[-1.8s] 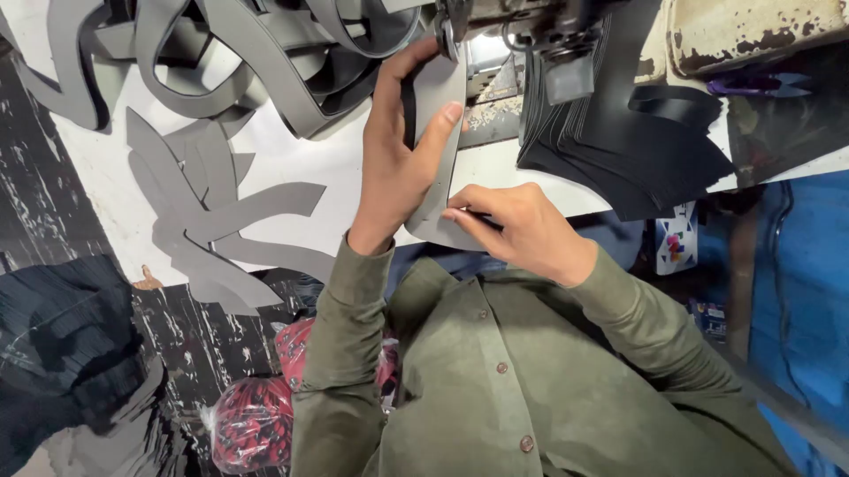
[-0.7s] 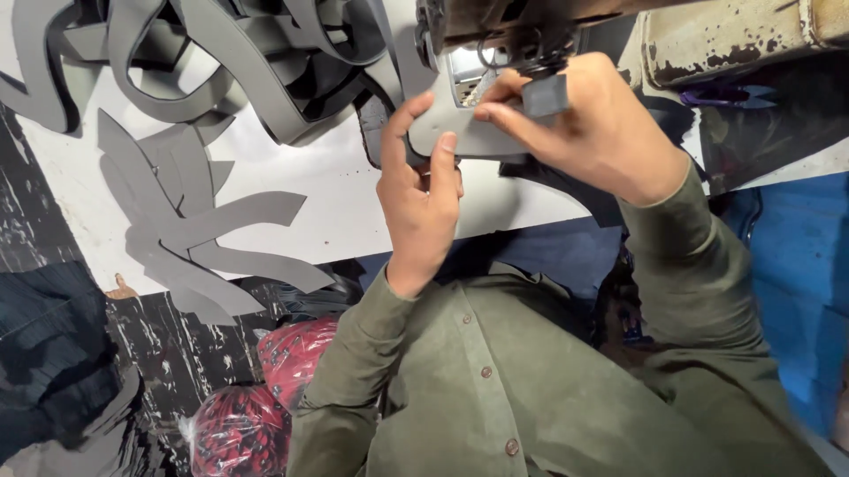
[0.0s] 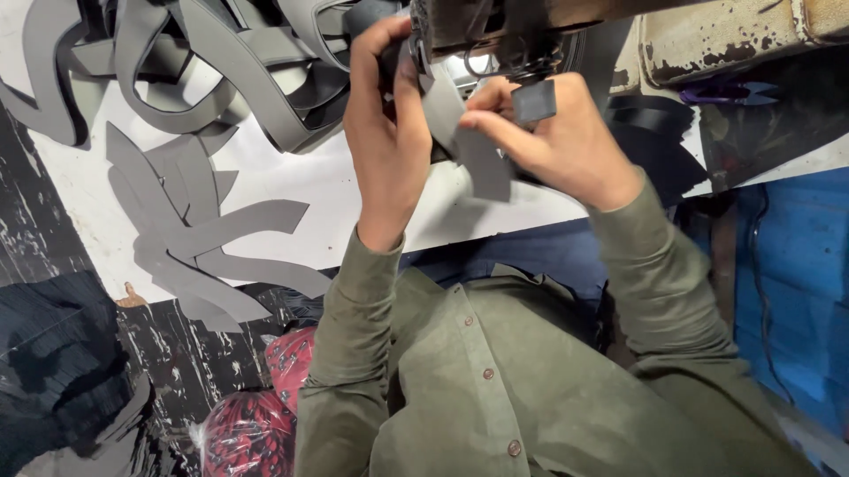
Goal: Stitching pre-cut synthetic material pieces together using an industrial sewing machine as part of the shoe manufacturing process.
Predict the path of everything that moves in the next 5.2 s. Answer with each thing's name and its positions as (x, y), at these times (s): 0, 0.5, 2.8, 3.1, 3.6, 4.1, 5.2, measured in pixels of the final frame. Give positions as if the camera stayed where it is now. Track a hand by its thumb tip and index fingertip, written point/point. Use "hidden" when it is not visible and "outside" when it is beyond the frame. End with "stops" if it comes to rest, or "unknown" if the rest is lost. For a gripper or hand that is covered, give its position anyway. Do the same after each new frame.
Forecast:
grey V-shaped synthetic strip: (446, 113) (432, 85) hidden hidden hidden hidden hidden
grey V-shaped synthetic strip: hidden hidden (219, 227) (418, 174) (457, 238) (452, 204) (444, 184)
black synthetic strip: hidden hidden hidden (452, 183) (433, 257) (415, 169) (408, 115)
left hand: (407, 64)/(405, 36) (421, 92)/(409, 47) (204, 249)/(194, 227) (393, 224)/(393, 209) (415, 161)/(446, 132) (447, 150)/(435, 98) (447, 96)/(435, 63)
right hand: (468, 116)/(479, 107) (458, 122)/(454, 123) unknown

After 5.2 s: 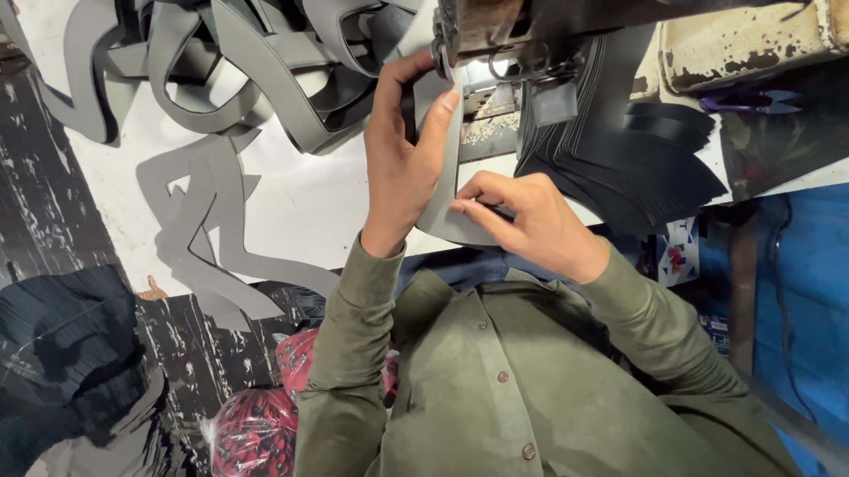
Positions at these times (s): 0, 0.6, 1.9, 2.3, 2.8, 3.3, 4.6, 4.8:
grey V-shaped synthetic strip: (444, 186) (450, 146) (443, 98) (435, 99) (418, 26) (427, 28) (412, 52) (391, 60)
black synthetic strip: (409, 117) (424, 179) (408, 129) (450, 165) hidden hidden hidden hidden
left hand: (448, 98)/(436, 65) (459, 168)/(438, 130) (439, 113)/(424, 65) (431, 121)/(426, 78) (427, 66)/(413, 33) (433, 60)/outside (423, 59)/(423, 29) (386, 119)/(347, 71)
right hand: (462, 208)/(465, 204) (486, 134)/(487, 127) (465, 161)/(454, 162) (465, 143)/(453, 146) (471, 111)/(456, 112) (574, 122)/(566, 123) unknown

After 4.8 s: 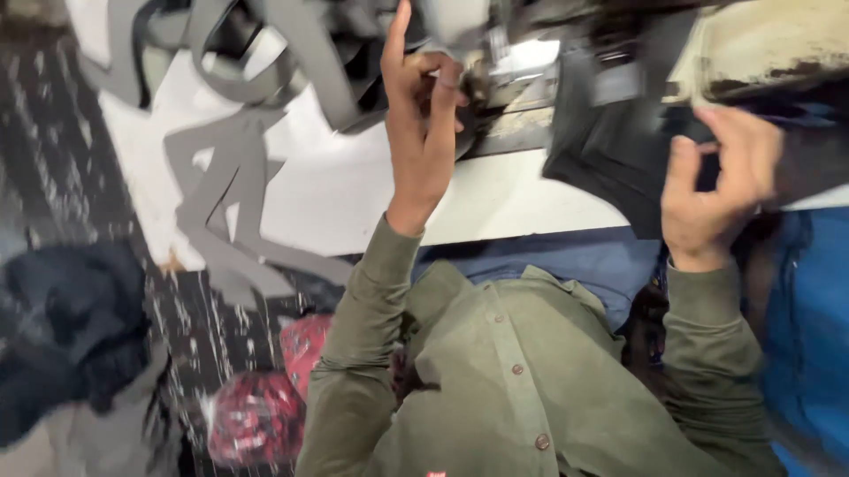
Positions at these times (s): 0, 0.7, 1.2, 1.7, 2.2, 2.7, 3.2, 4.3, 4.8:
grey V-shaped synthetic strip: hidden (246, 190) (363, 196) (485, 186) (489, 206) (483, 172) (490, 153) (510, 83) (523, 84)
black synthetic strip: hidden (674, 116) (492, 174) (480, 208) (466, 244) (464, 106) (470, 90) (475, 109) hidden
left hand: (440, 81)/(409, 26) (244, 187)/(207, 186) (349, 197)/(350, 197) (478, 165)/(476, 172) (481, 116)/(503, 85) (501, 89)/(506, 54) (509, 73)/(499, 27) (509, 101)/(488, 57) (490, 46)/outside
right hand: (680, 144)/(719, 116) (694, 139)/(700, 134) (527, 177)/(518, 173) (503, 213)/(502, 206) (510, 239)/(502, 234) (479, 218)/(477, 216) (501, 190)/(498, 185) (564, 77)/(583, 59) (543, 104)/(540, 102)

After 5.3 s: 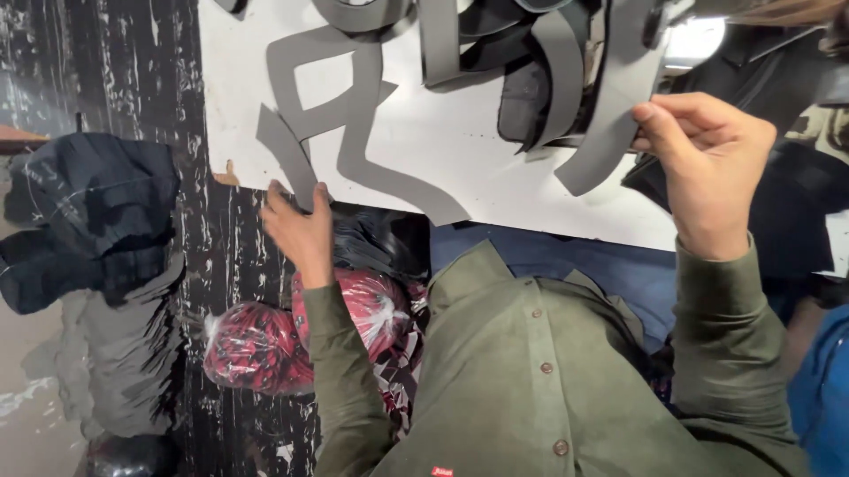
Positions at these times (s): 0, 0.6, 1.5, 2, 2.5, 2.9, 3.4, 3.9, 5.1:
grey V-shaped synthetic strip: (624, 80) (626, 86) (637, 109) (644, 80) (626, 75) (645, 34) outside hidden hidden
grey V-shaped synthetic strip: (292, 162) (223, 142) (353, 136) (353, 136) (353, 136) (353, 136) (353, 136) (333, 129) (579, 190)
black synthetic strip: hidden hidden hidden hidden hidden hidden hidden (775, 157) (561, 133)
left hand: (315, 185)/(263, 177) (233, 141)/(210, 124) (648, 78)/(646, 13) (642, 63)/(647, 16) (610, 106)/(623, 53) (649, 55)/(659, 13) (602, 25)/outside (341, 124)/(309, 116) (618, 115)/(635, 67)
right hand: (646, 109)/(643, 101) (648, 112)/(645, 102) (649, 120)/(642, 111) (646, 131)/(634, 122) (640, 121)/(627, 123) (670, 88)/(656, 88) (758, 121)/(775, 115) (804, 159)/(826, 155) (565, 234)/(559, 225)

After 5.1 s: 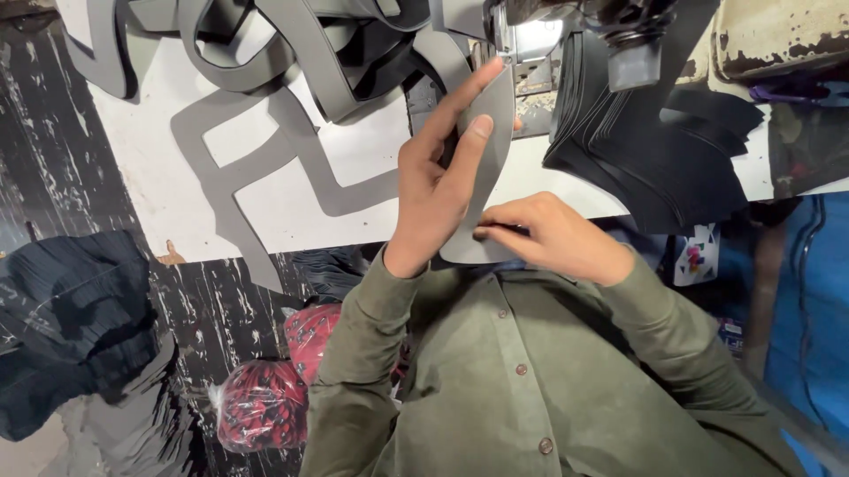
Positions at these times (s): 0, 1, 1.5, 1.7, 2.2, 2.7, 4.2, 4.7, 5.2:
grey V-shaped synthetic strip: (478, 199) (475, 175) (498, 127) (491, 114) (514, 78) (493, 84) hidden hidden hidden
black synthetic strip: (448, 148) (449, 94) (462, 123) (464, 146) (503, 121) (450, 99) hidden hidden hidden
black synthetic strip: hidden hidden hidden hidden hidden hidden (627, 127) (627, 127) (648, 116)
left hand: (486, 123)/(490, 74) (490, 85)/(480, 41) (500, 110)/(481, 67) (503, 134)/(482, 88) (480, 51)/(472, 11) (477, 76)/(466, 27) outside outside outside
right hand: (487, 238)/(481, 230) (495, 197)/(491, 186) (525, 136)/(521, 132) (530, 103)/(535, 90) (540, 94)/(547, 83) (505, 130)/(495, 129) (638, 93)/(632, 88) (616, 138)/(668, 105) (636, 127)/(674, 118)

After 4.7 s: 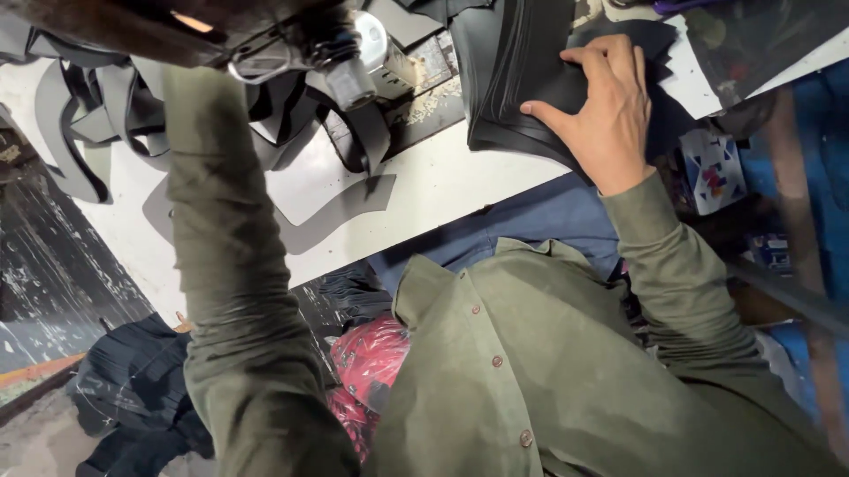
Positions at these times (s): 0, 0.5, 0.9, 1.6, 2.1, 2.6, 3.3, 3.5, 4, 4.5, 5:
grey V-shaped synthetic strip: (297, 240) (297, 240) (297, 240) (294, 265) (310, 241) (353, 213) (394, 246) (389, 248) (380, 244) (377, 227) (386, 203)
black synthetic strip: (554, 87) (567, 76) (559, 77) (559, 93) (372, 208) (394, 186) (349, 177) (355, 165) (337, 144) (336, 154) (332, 136)
left hand: (245, 28)/(242, 10) (226, 20)/(235, 5) (237, 81)/(220, 55) (294, 247)/(260, 244) (317, 257)/(324, 247) (349, 235)/(359, 228) (345, 171)/(341, 118) (359, 156)/(356, 124) (348, 125)/(346, 111) (367, 145)/(333, 100) (357, 117)/(334, 85)
right hand: (535, 112)/(573, 65) (555, 93)/(589, 73) (573, 84)/(589, 75) (576, 96)/(583, 95) (399, 235)/(396, 222) (381, 247)/(379, 237) (421, 273)/(420, 264) (410, 273)/(417, 264) (401, 269)/(401, 262) (396, 249)/(409, 242) (402, 209)/(412, 205)

